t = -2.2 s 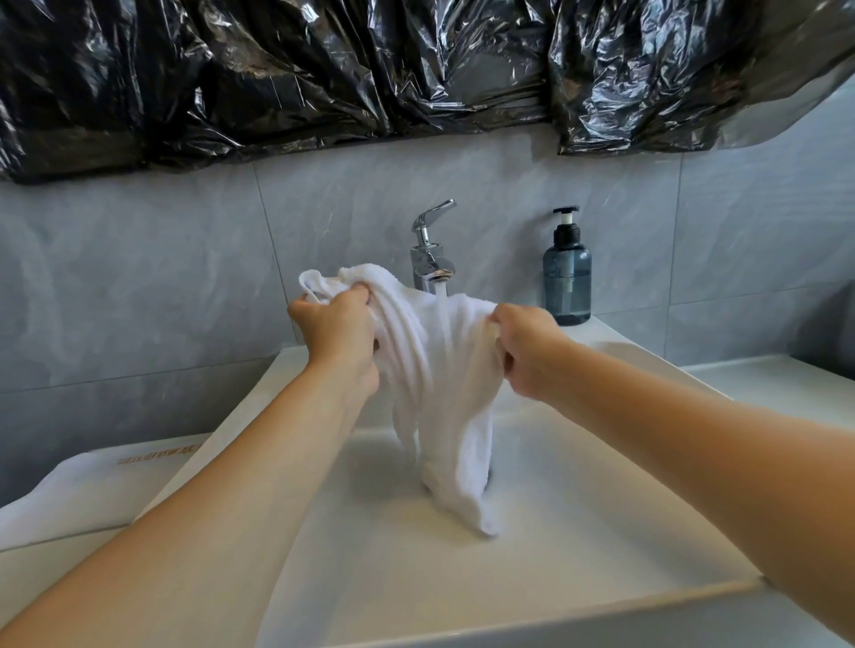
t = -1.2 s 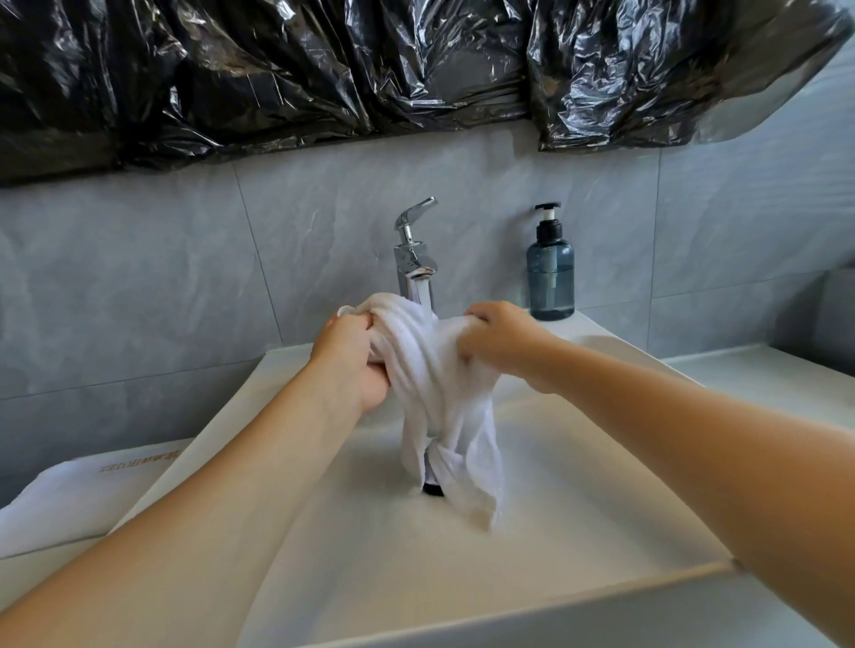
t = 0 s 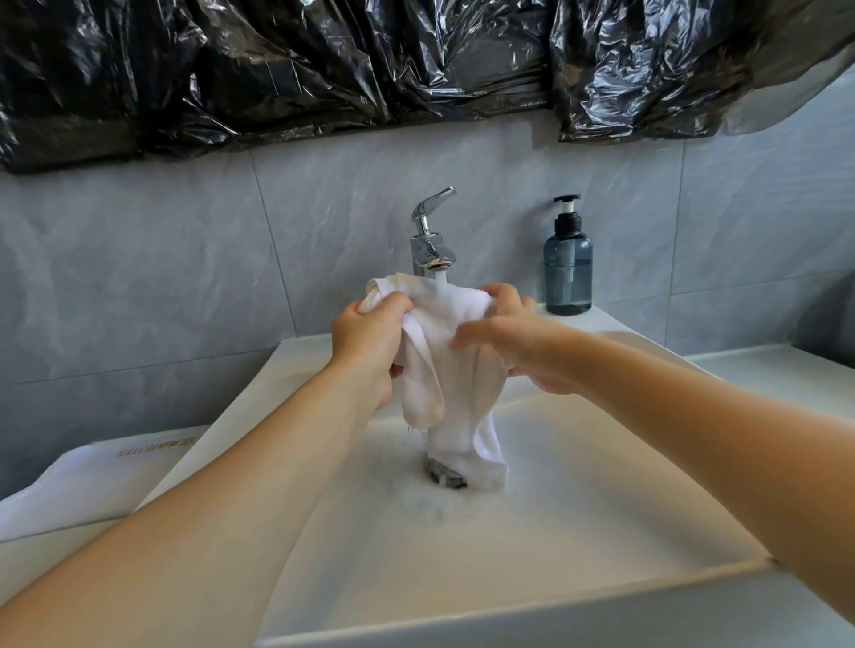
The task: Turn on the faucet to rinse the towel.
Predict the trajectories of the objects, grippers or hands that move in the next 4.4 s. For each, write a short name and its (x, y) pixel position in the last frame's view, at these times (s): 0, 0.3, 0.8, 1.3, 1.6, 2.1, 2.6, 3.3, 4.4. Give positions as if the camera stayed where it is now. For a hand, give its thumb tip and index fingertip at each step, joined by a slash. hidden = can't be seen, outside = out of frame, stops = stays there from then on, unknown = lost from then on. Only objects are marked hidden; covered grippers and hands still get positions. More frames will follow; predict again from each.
white towel: (452, 363) (452, 359) (479, 339) (477, 353) (470, 354) (453, 360) (471, 340) (439, 342) (447, 350)
left hand: (408, 304)/(404, 298) (422, 301)/(415, 305) (446, 317)/(432, 301) (454, 323)/(451, 314) (430, 301)/(441, 315) (406, 300)/(400, 303) (453, 333)/(419, 299) (431, 300)/(387, 296) (438, 310)/(392, 302)
right hand: (450, 335)/(472, 295) (466, 313)/(481, 300) (500, 285)/(503, 290) (494, 290)/(496, 317) (477, 312)/(477, 329) (470, 349)/(466, 338) (479, 297)/(485, 322) (438, 349)/(437, 341) (468, 318)/(443, 338)

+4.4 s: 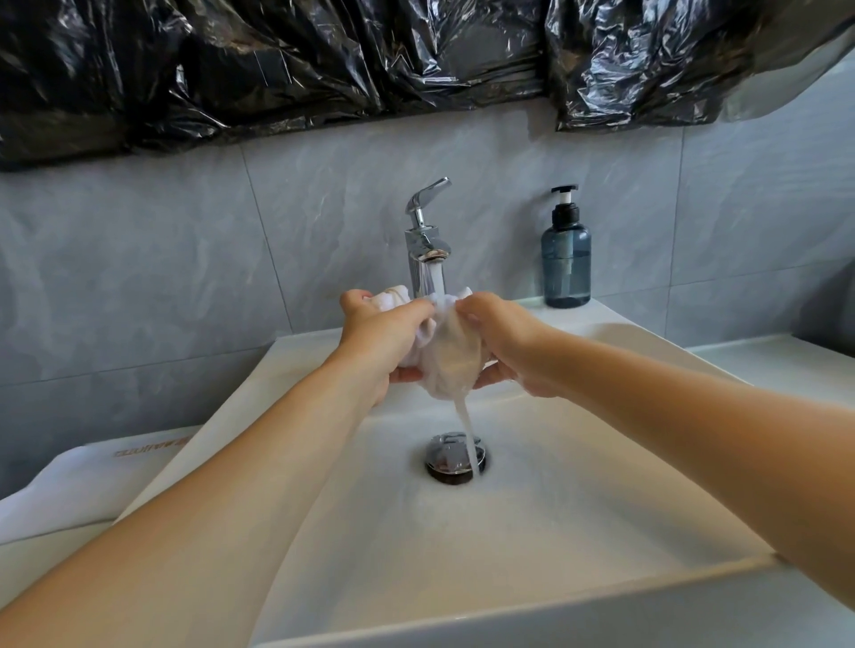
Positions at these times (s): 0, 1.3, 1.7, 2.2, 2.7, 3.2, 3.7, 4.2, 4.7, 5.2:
white towel: (444, 345) (450, 347) (454, 348) (455, 347) (464, 349) (462, 350) (457, 351) (447, 357) (458, 362) (459, 369)
left hand: (433, 304)/(387, 296) (440, 312)/(402, 300) (453, 305)/(434, 307) (408, 319)/(443, 316) (441, 314)/(435, 318) (422, 323)/(436, 318) (436, 302)/(436, 316) (424, 293)/(430, 327) (443, 301)/(463, 345) (455, 299)/(465, 340)
right hand: (464, 311)/(439, 332) (469, 304)/(458, 308) (472, 303)/(464, 309) (449, 289)/(461, 317) (472, 300)/(477, 325) (465, 297)/(483, 322) (447, 300)/(464, 336) (451, 306)/(457, 340) (465, 306)/(456, 353) (442, 305)/(450, 350)

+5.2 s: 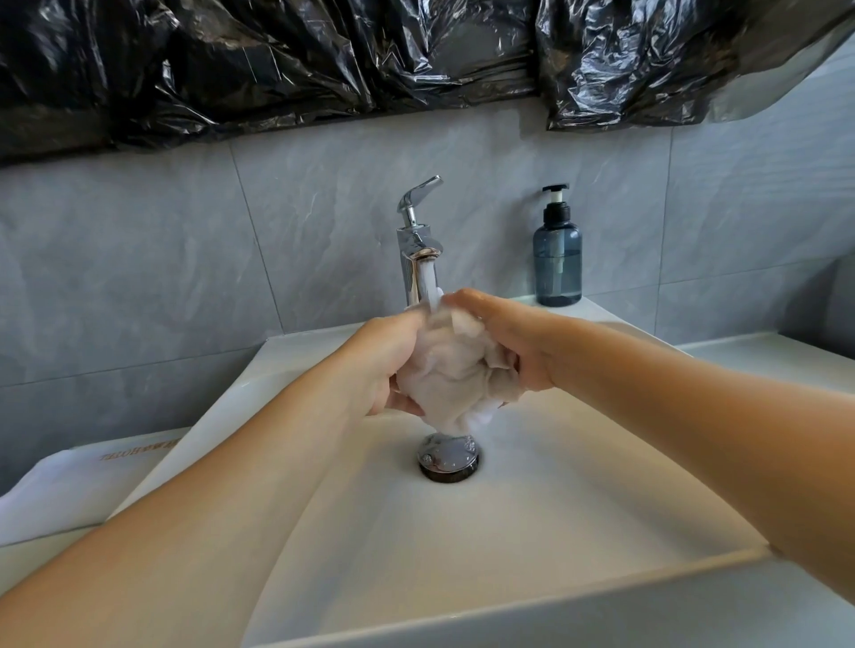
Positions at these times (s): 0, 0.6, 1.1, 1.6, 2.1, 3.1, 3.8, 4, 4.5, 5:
white towel: (452, 367) (460, 360) (449, 351) (443, 353) (437, 348) (445, 348) (452, 351) (450, 361) (438, 366) (448, 350)
left hand: (448, 297)/(458, 339) (428, 336)/(440, 342) (412, 328)/(412, 327) (419, 322)/(418, 320) (420, 311)/(425, 322) (417, 332)/(439, 327) (430, 282)/(455, 330) (424, 286)/(453, 343) (414, 298)/(441, 347) (437, 305)/(449, 341)
right hand: (434, 303)/(443, 348) (489, 304)/(482, 320) (473, 308)/(479, 334) (448, 284)/(474, 305) (461, 305)/(460, 322) (467, 302)/(457, 321) (471, 309)/(453, 364) (465, 289)/(456, 377) (442, 307)/(446, 375) (465, 291)/(462, 363)

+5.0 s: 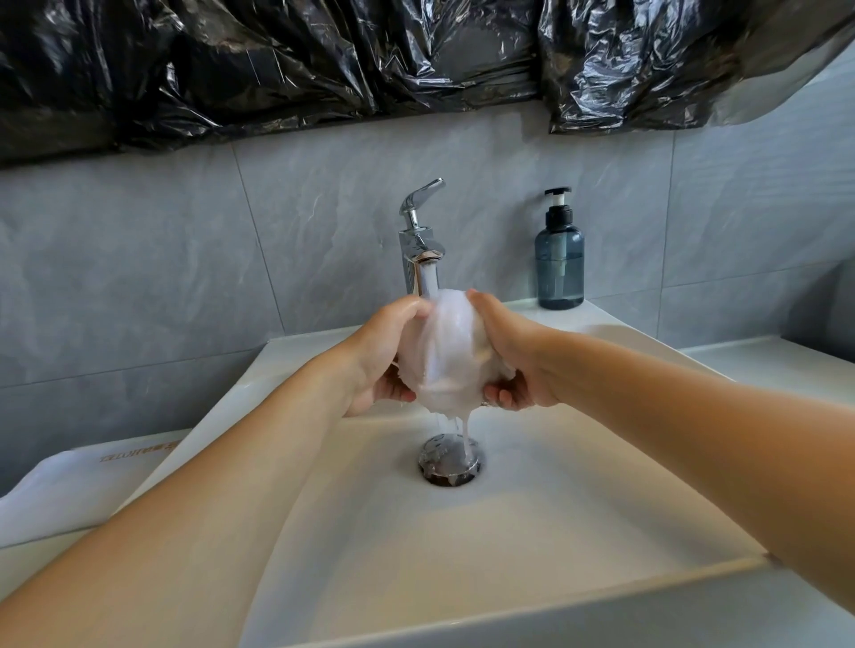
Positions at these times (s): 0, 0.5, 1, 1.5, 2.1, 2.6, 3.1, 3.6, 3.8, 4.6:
left hand: (439, 307)/(451, 344) (430, 314)/(451, 331) (422, 324)/(446, 336) (419, 313)/(442, 331) (418, 321)/(444, 330) (420, 322)/(445, 333) (423, 328)/(448, 338) stops

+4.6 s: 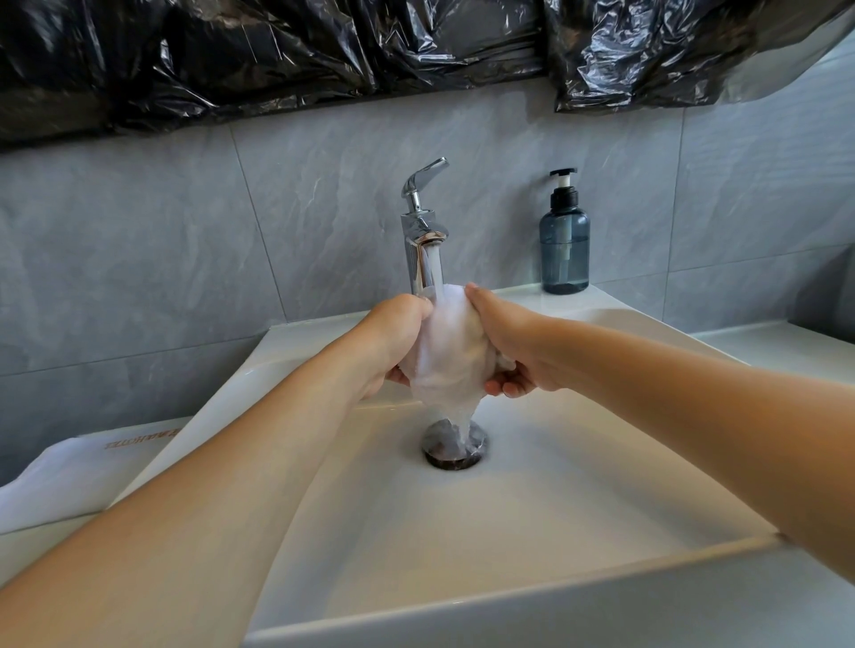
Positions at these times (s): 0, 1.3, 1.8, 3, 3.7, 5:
white towel: (450, 347) (469, 345) (474, 354) (471, 348) (469, 346) (474, 358)
left hand: (427, 314)/(452, 323) (453, 302)/(447, 322) (417, 338)/(438, 333) (436, 323)/(439, 332) (441, 316)/(442, 348) (399, 340)/(436, 320)
right hand: (469, 287)/(464, 361) (481, 284)/(463, 318) (470, 294)/(465, 321) (490, 283)/(479, 310) (489, 279)/(477, 306) (467, 307)/(460, 331)

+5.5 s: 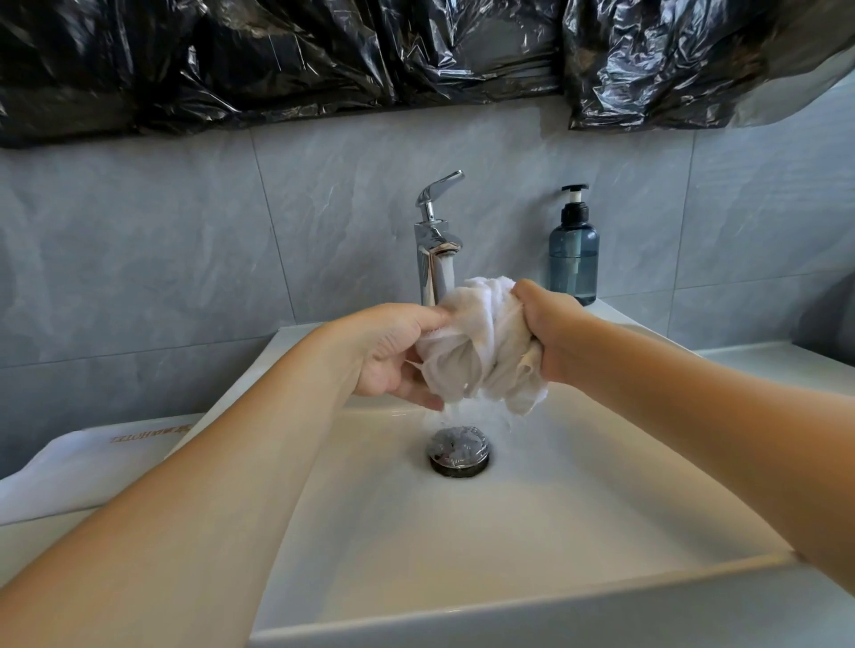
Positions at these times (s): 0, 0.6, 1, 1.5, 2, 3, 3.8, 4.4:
white towel: (481, 343) (479, 351) (484, 354) (486, 352) (485, 354) (481, 386) (479, 396) (460, 417)
left hand: (462, 325)/(466, 351) (426, 326)/(450, 331) (436, 325)/(456, 329) (441, 320)/(460, 324) (444, 323)/(457, 327) (424, 352)/(445, 364) (424, 367)/(447, 380) (391, 416)/(418, 425)
right hand: (508, 295)/(500, 309) (479, 298)/(476, 324) (489, 305)/(485, 330) (491, 305)/(482, 331) (492, 307)/(483, 330) (477, 330)/(477, 358) (468, 341)/(467, 370) (478, 357)/(478, 367)

